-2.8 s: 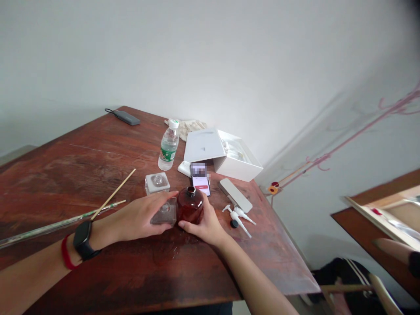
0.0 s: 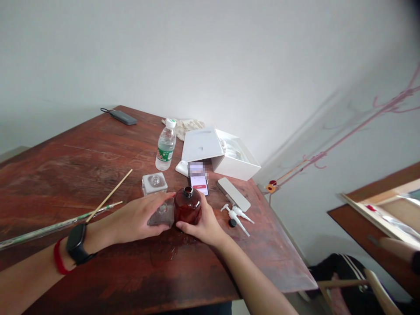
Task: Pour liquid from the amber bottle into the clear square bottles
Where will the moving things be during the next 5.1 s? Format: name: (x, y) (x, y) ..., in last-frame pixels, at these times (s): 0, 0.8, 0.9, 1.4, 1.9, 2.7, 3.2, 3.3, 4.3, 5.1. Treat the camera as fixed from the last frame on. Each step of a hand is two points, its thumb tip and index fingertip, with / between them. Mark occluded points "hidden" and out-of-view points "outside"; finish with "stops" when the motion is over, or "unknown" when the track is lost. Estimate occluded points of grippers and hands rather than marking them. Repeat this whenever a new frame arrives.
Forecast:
right hand: (175, 227)/(186, 193) (175, 227)/(186, 194) (176, 226)/(186, 193) (175, 226)/(186, 192) (175, 226)/(186, 191) (176, 226)/(187, 192) (175, 227)/(187, 192) (175, 227)/(187, 192) (182, 221)/(194, 186) (177, 228)/(189, 190)

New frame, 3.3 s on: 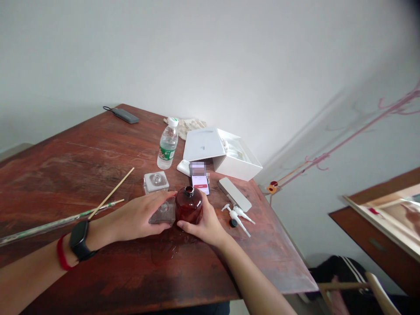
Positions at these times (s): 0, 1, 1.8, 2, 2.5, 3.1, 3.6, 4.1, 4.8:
right hand: (177, 226)/(188, 191) (183, 220)/(196, 186) (179, 227)/(190, 189) stops

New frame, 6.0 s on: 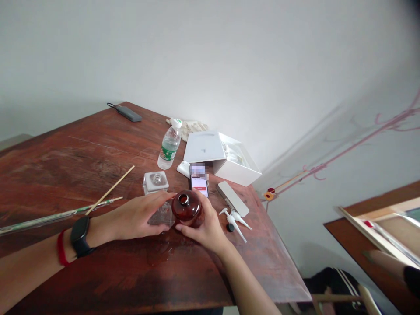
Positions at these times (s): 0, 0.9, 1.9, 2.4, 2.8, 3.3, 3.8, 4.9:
amber bottle: (187, 208) (188, 208) (199, 211) (199, 211) (199, 211) (199, 213) (207, 206) (207, 202)
right hand: (176, 229)/(190, 192) (177, 229)/(191, 190) (190, 224)/(204, 194) (185, 232)/(203, 200) (186, 232)/(203, 200) (187, 233)/(204, 200) (193, 224)/(211, 195) (196, 214)/(214, 190)

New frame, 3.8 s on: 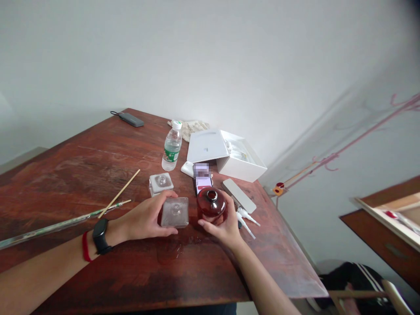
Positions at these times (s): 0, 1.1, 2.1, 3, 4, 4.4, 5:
left hand: (175, 233)/(177, 200) (177, 230)/(179, 195) (178, 233)/(180, 197) (178, 232)/(183, 194) (178, 234)/(185, 197) (177, 235)/(185, 201) (176, 235)/(185, 202)
right hand: (199, 222)/(215, 193) (202, 213)/(218, 188) (212, 209)/(208, 192) (216, 215)/(207, 197) (220, 214)/(206, 200) stops

